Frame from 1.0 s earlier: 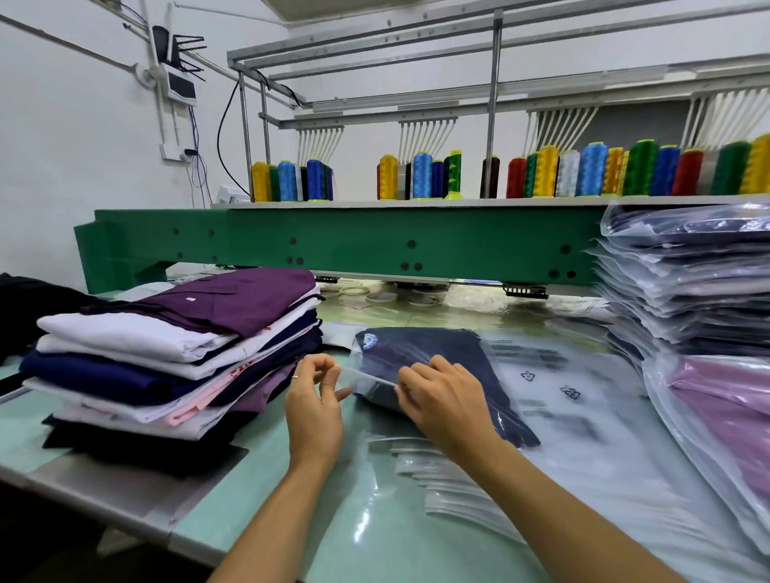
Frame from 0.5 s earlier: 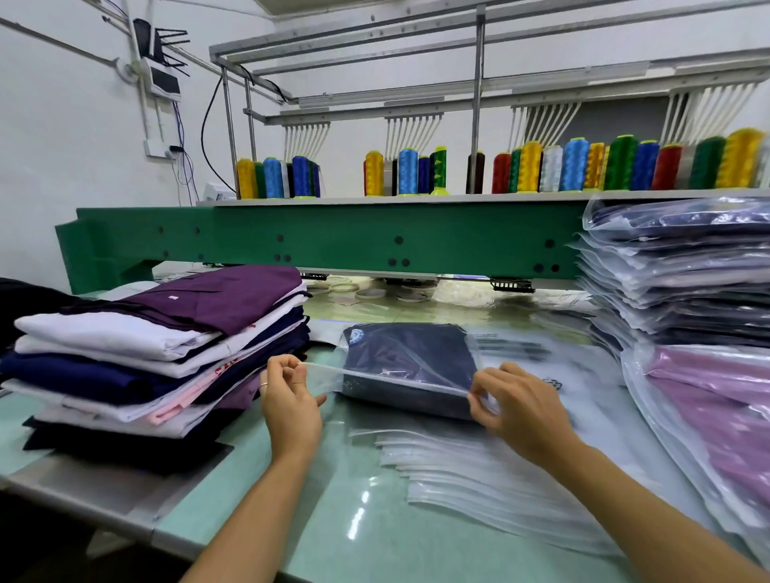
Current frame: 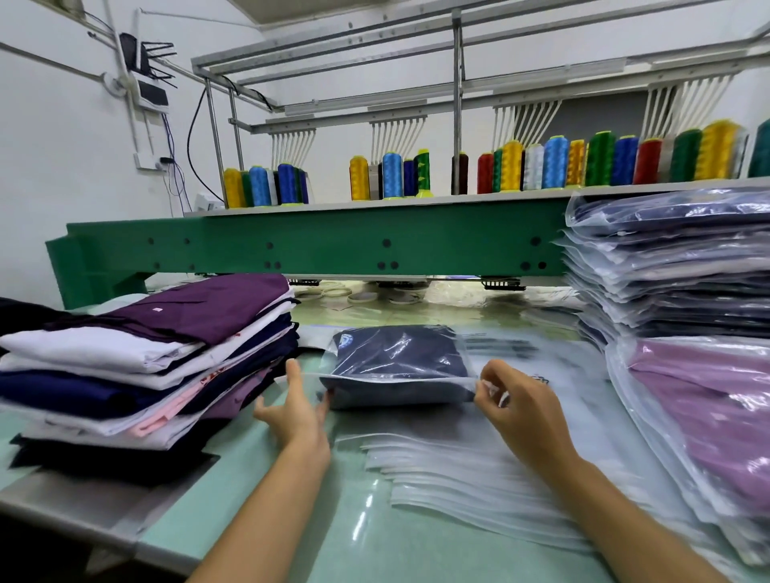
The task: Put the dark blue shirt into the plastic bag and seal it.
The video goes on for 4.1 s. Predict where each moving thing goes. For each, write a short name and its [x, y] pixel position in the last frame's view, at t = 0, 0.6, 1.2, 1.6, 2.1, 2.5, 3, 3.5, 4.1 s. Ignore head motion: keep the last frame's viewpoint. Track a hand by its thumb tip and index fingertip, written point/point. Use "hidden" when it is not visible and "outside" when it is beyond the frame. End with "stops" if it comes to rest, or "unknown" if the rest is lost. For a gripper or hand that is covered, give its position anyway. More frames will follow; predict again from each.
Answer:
dark blue shirt in clear plastic bag: [399, 364] [424, 364] [409, 343] [433, 294] [498, 296] [652, 345] outside outside outside
left hand: [294, 360]/[268, 388] [388, 356]/[356, 383] [381, 321]/[377, 294] [400, 257]/[400, 242] [445, 247]/[434, 234] [550, 302]/[553, 297] [684, 354]/[679, 353] [761, 371]/[735, 319] outside/[745, 367]
right hand: [481, 387]/[493, 394] [464, 377]/[470, 387] [472, 334]/[470, 338] [472, 319]/[468, 348] [533, 318]/[539, 316] [743, 328]/outside outside outside outside

